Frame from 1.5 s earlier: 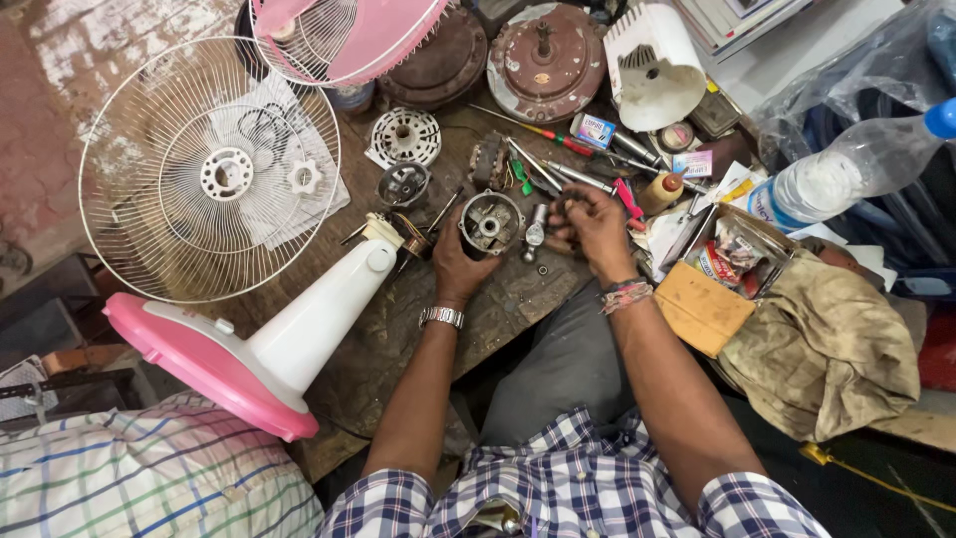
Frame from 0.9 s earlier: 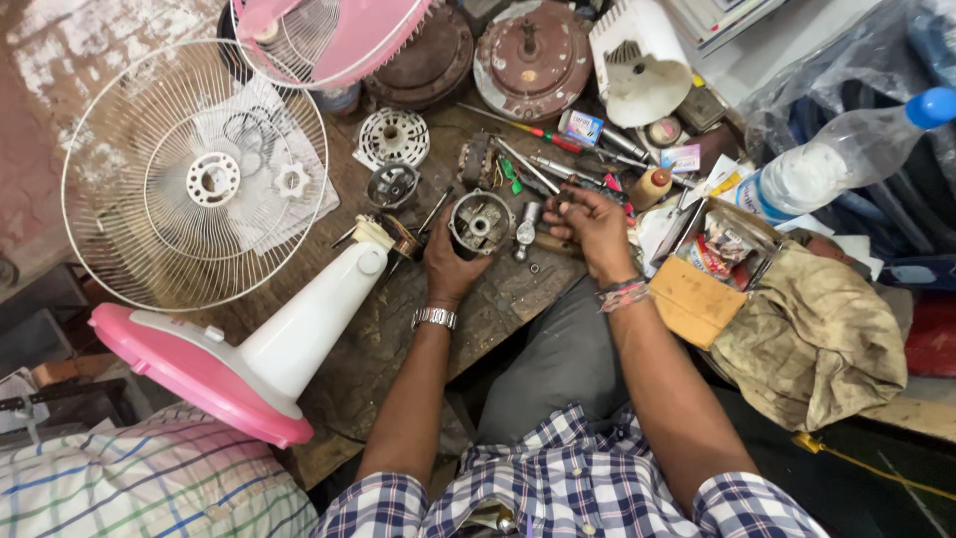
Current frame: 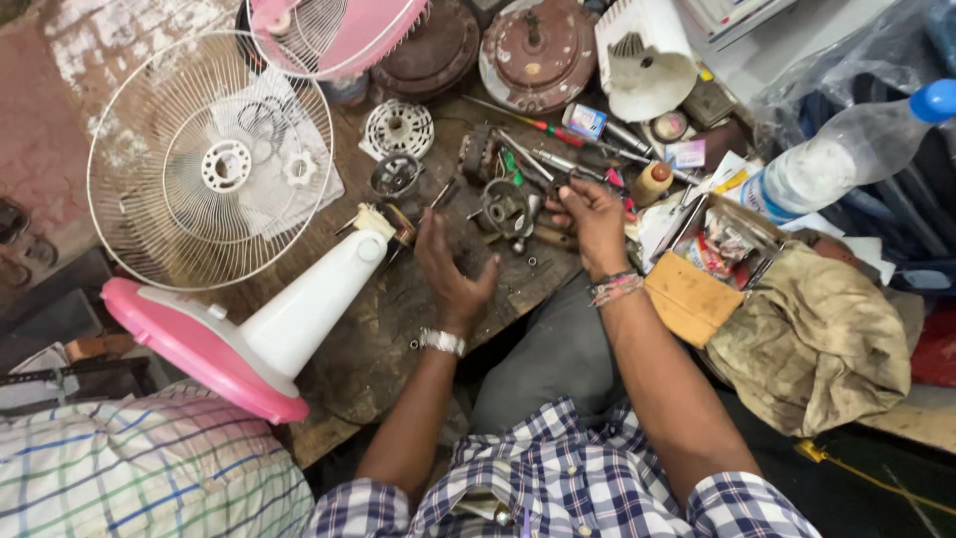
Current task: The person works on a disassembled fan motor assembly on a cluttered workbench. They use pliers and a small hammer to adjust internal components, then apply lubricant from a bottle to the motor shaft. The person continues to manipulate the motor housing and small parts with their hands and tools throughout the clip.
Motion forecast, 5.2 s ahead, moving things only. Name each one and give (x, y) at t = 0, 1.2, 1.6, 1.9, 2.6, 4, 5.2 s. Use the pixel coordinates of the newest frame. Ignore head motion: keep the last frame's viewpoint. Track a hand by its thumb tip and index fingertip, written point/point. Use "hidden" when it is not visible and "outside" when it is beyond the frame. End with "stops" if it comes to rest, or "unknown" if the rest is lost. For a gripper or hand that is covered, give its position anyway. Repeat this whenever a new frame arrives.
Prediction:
small metal bushing: (562, 184) (542, 198) (540, 203) (536, 205) (539, 203) (536, 206) (523, 192)
left hand: (493, 259)/(436, 221) (532, 203)/(523, 181) (534, 205)/(521, 182) (533, 208)/(525, 181) (533, 203)/(533, 191) (532, 192)/(529, 198) (520, 187)/(522, 188)
right hand: (563, 194)/(559, 185) (558, 202)/(554, 196) (549, 208)/(546, 197) (543, 214)/(545, 199) (544, 215)/(550, 194) (544, 217)/(547, 203) (552, 210)/(557, 193)

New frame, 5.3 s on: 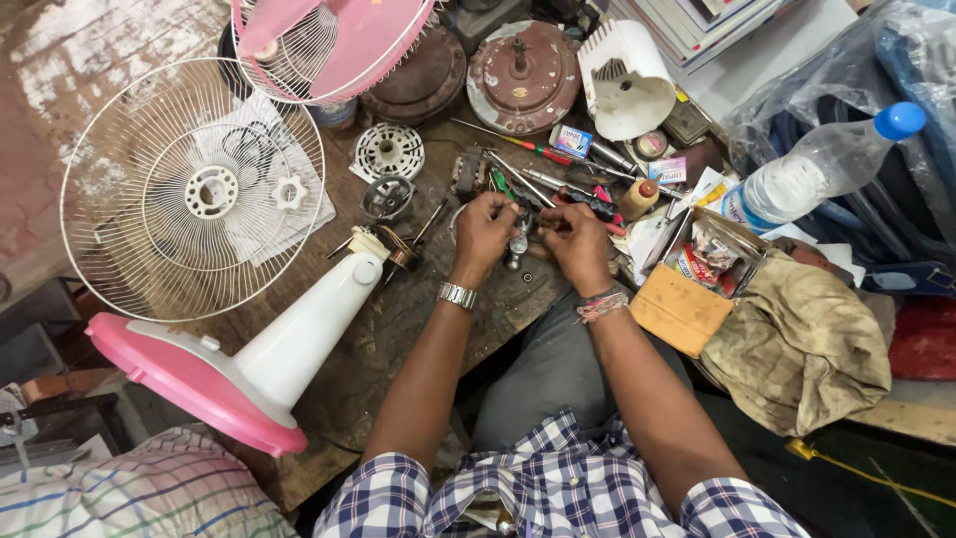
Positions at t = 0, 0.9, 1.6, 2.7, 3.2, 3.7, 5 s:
small metal bushing: (517, 211) (531, 217) (513, 203) (525, 209) (525, 203) (525, 197) (432, 256)
left hand: (513, 206)/(513, 206) (527, 212)/(526, 215) (512, 207)/(508, 202) (518, 208)/(514, 204) (530, 207)/(521, 199) (522, 202)/(518, 193) (430, 259)/(421, 252)
right hand: (544, 231)/(546, 213) (542, 216)/(549, 211) (535, 277)/(531, 267) (535, 222)/(538, 206) (539, 217)/(544, 208) (517, 297)/(508, 285) (426, 372)/(426, 368)

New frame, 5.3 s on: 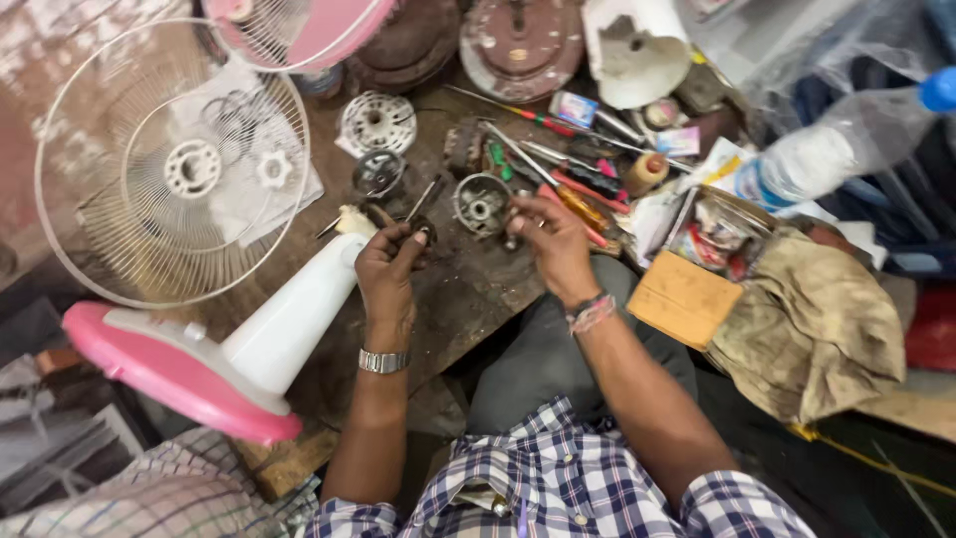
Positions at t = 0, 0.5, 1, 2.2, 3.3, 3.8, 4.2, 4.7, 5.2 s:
round metal motor end housing: (482, 203) (482, 203) (482, 203) (482, 203) (482, 203) (472, 212) (465, 213) stops
small metal bushing: (423, 232) (437, 223) (481, 205) (486, 248) hidden (518, 194) (484, 207) hidden hidden
left hand: (420, 238)/(413, 229) (436, 228)/(429, 217) (477, 211)/(472, 199) (480, 250)/(477, 241) (488, 204)/(480, 188) (505, 235)/(451, 180) (500, 236)/(458, 175) stops
right hand: (516, 226)/(513, 207) (500, 248)/(499, 234) (510, 229)/(514, 223) (495, 253)/(490, 250) (534, 202)/(528, 199) (524, 194)/(523, 187) (491, 209)/(491, 195) (497, 220)/(490, 212) (491, 221)/(474, 202)

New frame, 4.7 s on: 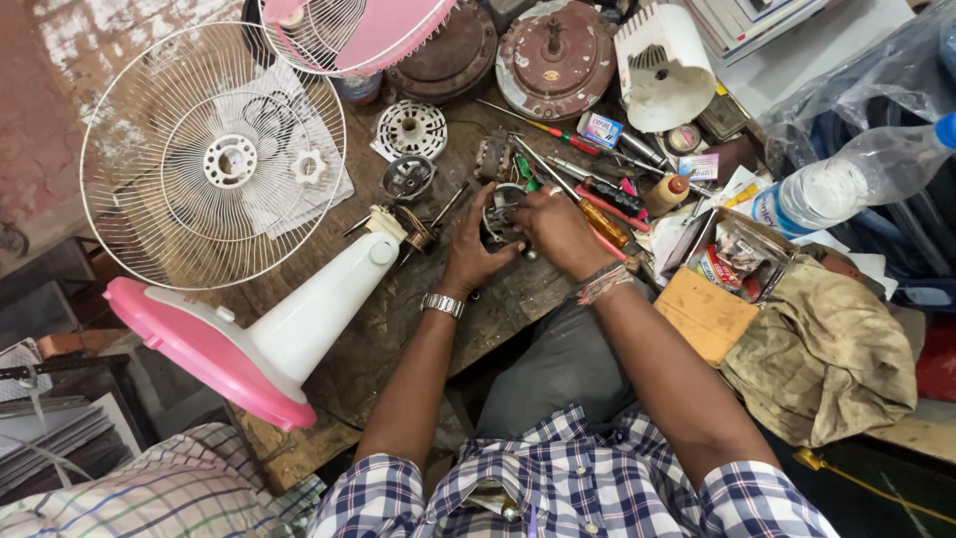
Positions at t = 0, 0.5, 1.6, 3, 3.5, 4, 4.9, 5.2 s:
left hand: (524, 247)/(491, 182) (523, 248)/(490, 183) (521, 249)/(503, 199) (519, 250)/(508, 213) (518, 248)/(512, 205) (517, 249)/(503, 201) (516, 250)/(503, 206) (518, 251)/(508, 208)
right hand: (524, 230)/(518, 222) (518, 231)/(503, 211) (530, 228)/(518, 199) (539, 216)/(528, 182) (532, 219)/(526, 187) (538, 219)/(517, 215) (543, 237)/(521, 212) (546, 279)/(545, 239)

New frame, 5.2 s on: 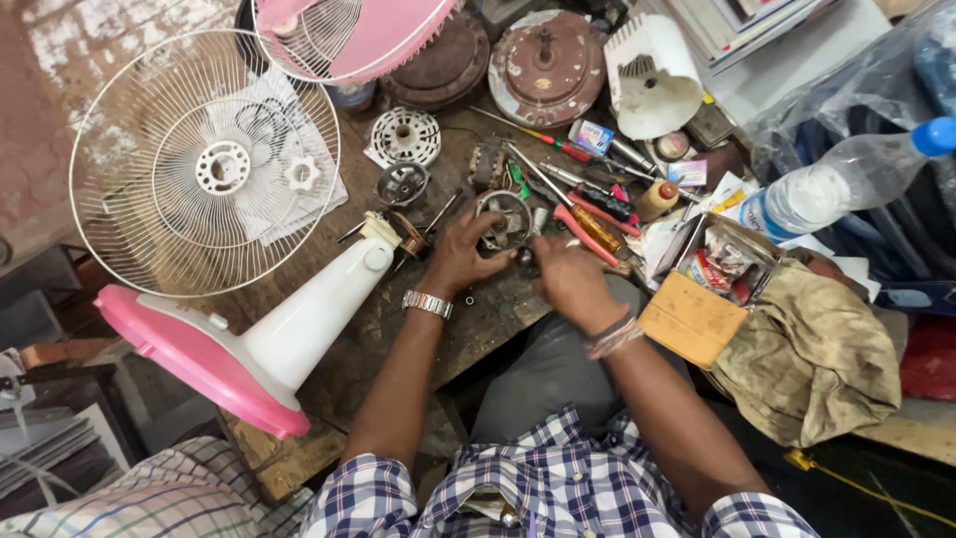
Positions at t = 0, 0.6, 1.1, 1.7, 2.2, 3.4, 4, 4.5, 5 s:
left hand: (511, 256)/(500, 214) (511, 256)/(497, 219) (512, 257)/(478, 197) (511, 254)/(467, 199) stops
right hand: (538, 284)/(537, 244) (529, 293)/(526, 263) (515, 241)/(506, 229) (506, 228)/(503, 224) (504, 223)/(503, 219) (499, 231)/(497, 228) (504, 228)/(499, 219) (496, 228)/(500, 227) (498, 224)/(520, 195)

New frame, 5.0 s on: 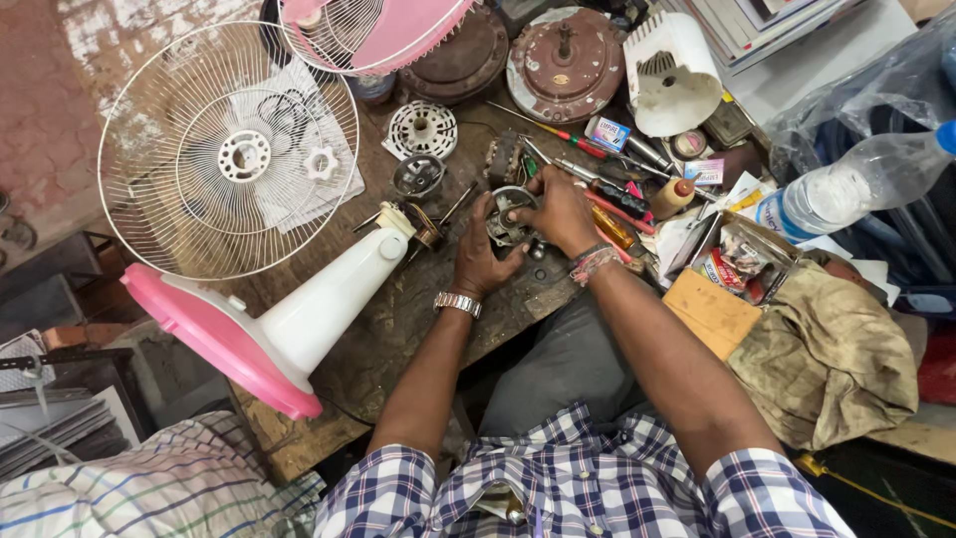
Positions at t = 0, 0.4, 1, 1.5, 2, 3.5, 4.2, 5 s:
small yellowish oil bottle with red nozzle: (671, 197) (671, 197) (671, 197) (671, 197) (671, 197) (671, 197) (667, 207) (554, 210)
right hand: (511, 219)/(535, 190) (510, 224)/(522, 207) (510, 222)/(522, 206) (509, 221)/(524, 202) (676, 156)/(700, 134) (515, 230)/(533, 205) (683, 199)/(687, 197) (543, 227)/(564, 179)

